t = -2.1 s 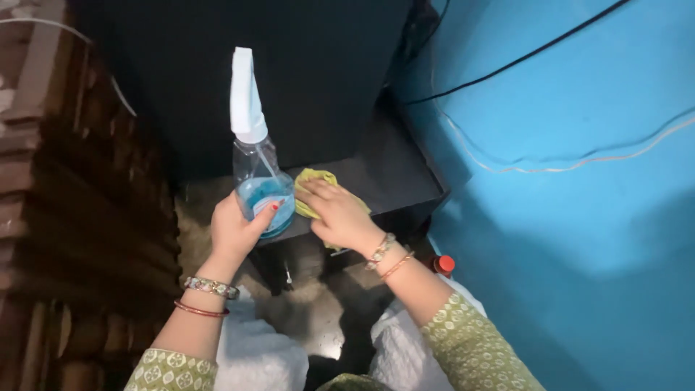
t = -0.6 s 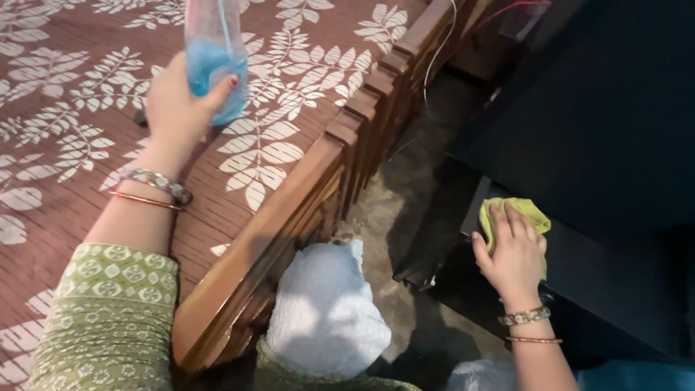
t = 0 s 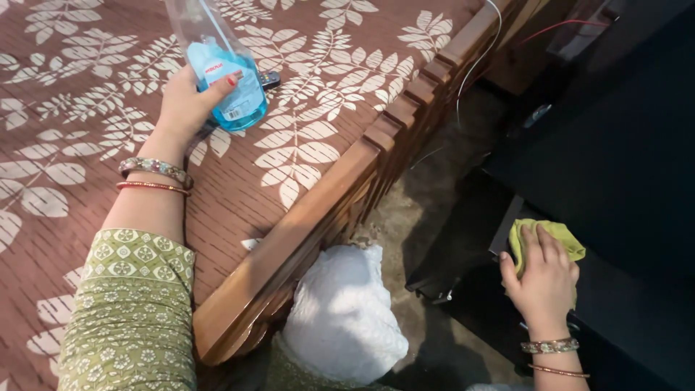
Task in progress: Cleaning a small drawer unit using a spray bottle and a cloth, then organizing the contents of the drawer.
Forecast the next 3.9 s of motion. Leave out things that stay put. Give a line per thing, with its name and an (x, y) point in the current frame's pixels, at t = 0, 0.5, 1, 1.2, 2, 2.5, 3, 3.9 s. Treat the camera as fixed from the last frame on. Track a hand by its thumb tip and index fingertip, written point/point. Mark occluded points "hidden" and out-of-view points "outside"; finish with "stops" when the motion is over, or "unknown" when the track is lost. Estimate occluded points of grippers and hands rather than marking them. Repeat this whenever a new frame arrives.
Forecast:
clear spray bottle with blue cleaner: (212, 52) (204, 51) (174, 67) (173, 67) (296, 71) (346, 75) (357, 77) (340, 166)
left hand: (234, 80)/(228, 71) (215, 66)/(202, 55) (184, 91)/(170, 52) (169, 60)/(155, 30) (307, 32)/(304, 19) (367, 93)/(364, 48) (359, 76)/(356, 0) (410, 165)/(458, 161)

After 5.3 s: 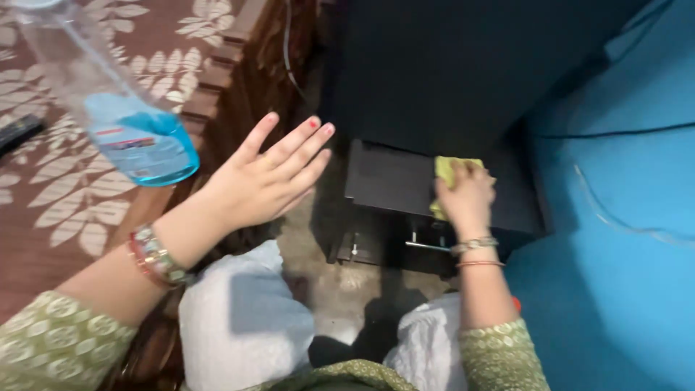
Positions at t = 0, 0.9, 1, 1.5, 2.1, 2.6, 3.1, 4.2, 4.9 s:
yellow cleaning cloth: (454, 178) (412, 211) (432, 214) (482, 188) (491, 189) (500, 195) (488, 196) (526, 194) (538, 190)
large black speaker box: (451, 65) (418, 76) (417, 79) (411, 77) (443, 94) (470, 101) (477, 82) (481, 103) (475, 91)
left hand: (309, 183)/(322, 151) (312, 111)/(328, 109) (313, 114)/(328, 111) (316, 121)/(331, 116) (329, 126)/(337, 128) (347, 107)/(348, 94) (367, 120)/(366, 103) (396, 133)/(389, 125) (394, 131)/(390, 125)
right hand: (440, 180)/(455, 161) (425, 222)/(417, 199) (439, 215)/(432, 193) (493, 177)/(494, 164) (502, 175)/(507, 165) (514, 183)/(512, 177) (495, 186)/(507, 183) (555, 178)/(551, 170) (571, 174)/(567, 166)

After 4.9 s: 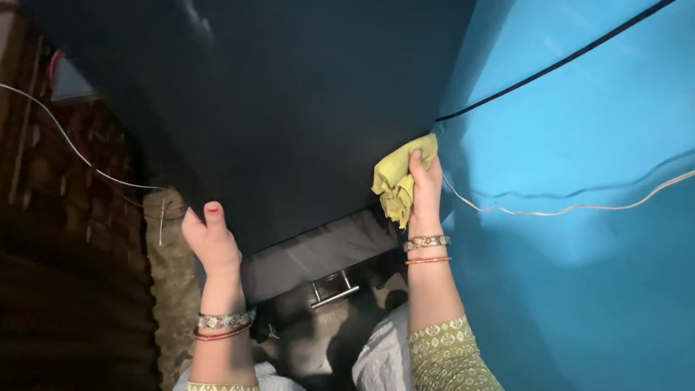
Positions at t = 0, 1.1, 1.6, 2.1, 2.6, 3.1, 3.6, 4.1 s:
yellow cleaning cloth: (400, 176) (414, 175) (410, 179) (391, 187) (393, 185) (320, 234) (250, 257) (245, 262)
large black speaker box: (282, 114) (321, 107) (354, 95) (348, 88) (359, 89) stops
left hand: (212, 207)/(217, 189) (247, 195)/(248, 178) (270, 194)/(238, 183) (282, 200)/(258, 181) (285, 202)/(259, 182) (39, 268)/outside outside outside
right hand: (417, 149)/(413, 140) (431, 151)/(429, 142) (427, 160)/(424, 155) (404, 170)/(422, 153) (406, 166)/(419, 151) (331, 227)/(337, 201) (237, 287)/(218, 254) (244, 279)/(224, 252)

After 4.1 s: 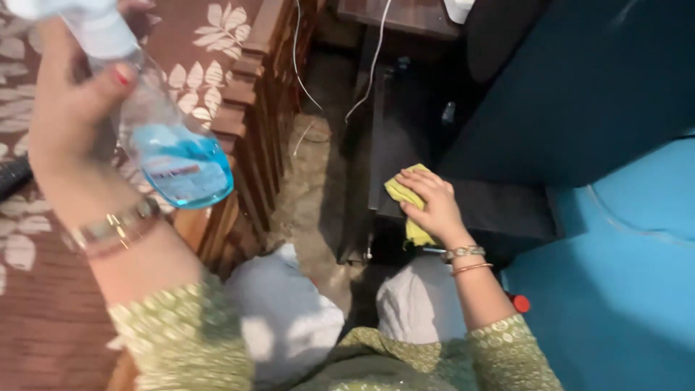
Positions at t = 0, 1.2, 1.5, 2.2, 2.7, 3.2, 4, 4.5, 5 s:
clear spray bottle with blue cleaner: (147, 117) (360, 215) (326, 204) (303, 202) (299, 199) (295, 198) (301, 200) stops
yellow cleaning cloth: (410, 195) (430, 217) (406, 198) (381, 99) (394, 93) (417, 105) (386, 91) (390, 82) (375, 96)
left hand: (127, 79)/(111, 19) (405, 178)/(407, 167) (358, 189)/(353, 148) (328, 182)/(310, 144) (327, 177)/(305, 146) (324, 178)/(300, 137) (326, 181)/(305, 143) (325, 180)/(305, 143) (330, 177)/(311, 140)
right hand: (403, 208)/(399, 180) (420, 226)/(428, 199) (397, 206)/(396, 183) (384, 97)/(382, 85) (401, 87)/(402, 84) (414, 102)/(412, 87) (397, 86)/(398, 83) (392, 83)/(401, 84) (368, 86)/(388, 75)

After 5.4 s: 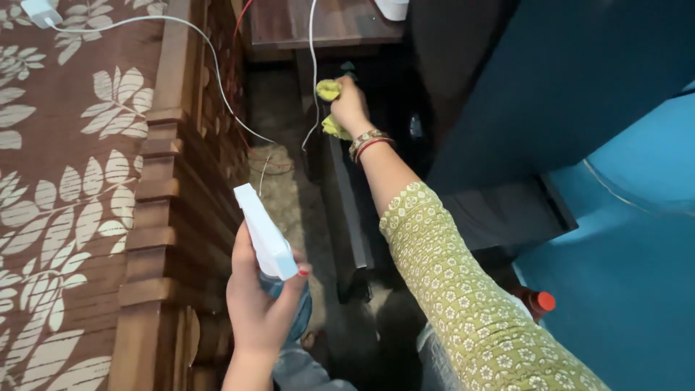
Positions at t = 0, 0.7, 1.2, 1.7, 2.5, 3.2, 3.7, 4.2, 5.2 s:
yellow cleaning cloth: (331, 105) (362, 127) (345, 105) (334, 104) (336, 117) (365, 122) (371, 98) (366, 148) (405, 268)
right hand: (339, 95)/(336, 80) (357, 113)/(369, 95) (346, 94)/(348, 80) (337, 93)/(339, 72) (345, 111)/(337, 92) (369, 112)/(371, 88) (339, 98)/(336, 79) (358, 171)/(347, 139) (401, 277)/(381, 262)

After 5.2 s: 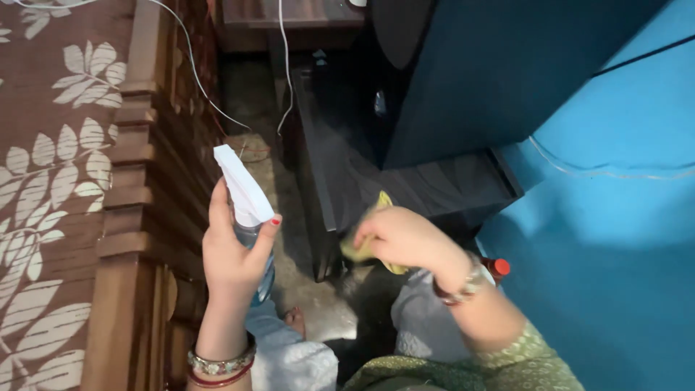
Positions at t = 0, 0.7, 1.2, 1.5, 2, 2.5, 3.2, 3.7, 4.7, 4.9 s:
clear spray bottle with blue cleaner: (251, 231) (250, 230) (247, 231) (249, 228) (243, 234) (242, 230) (243, 231) (233, 231) (243, 242) (244, 240)
yellow cleaning cloth: (375, 234) (355, 210) (317, 90) (324, 76) (321, 106) (345, 196) (352, 130) (352, 152) (392, 196) (352, 212)
left hand: (273, 217)/(224, 175) (274, 218)/(224, 174) (273, 218)/(221, 173) (275, 220)/(228, 175) (268, 221)/(221, 175) (270, 213)/(217, 172) (271, 215)/(213, 172) (260, 213)/(206, 179) (269, 216)/(215, 183) (272, 220)/(220, 184)
right hand: (370, 240)/(353, 229) (358, 194)/(345, 190) (297, 116)/(290, 90) (295, 88)/(290, 60) (297, 128)/(297, 101) (330, 233)/(324, 194) (320, 118)/(328, 100) (329, 147)/(331, 121) (386, 199)/(390, 172) (340, 198)/(331, 179)

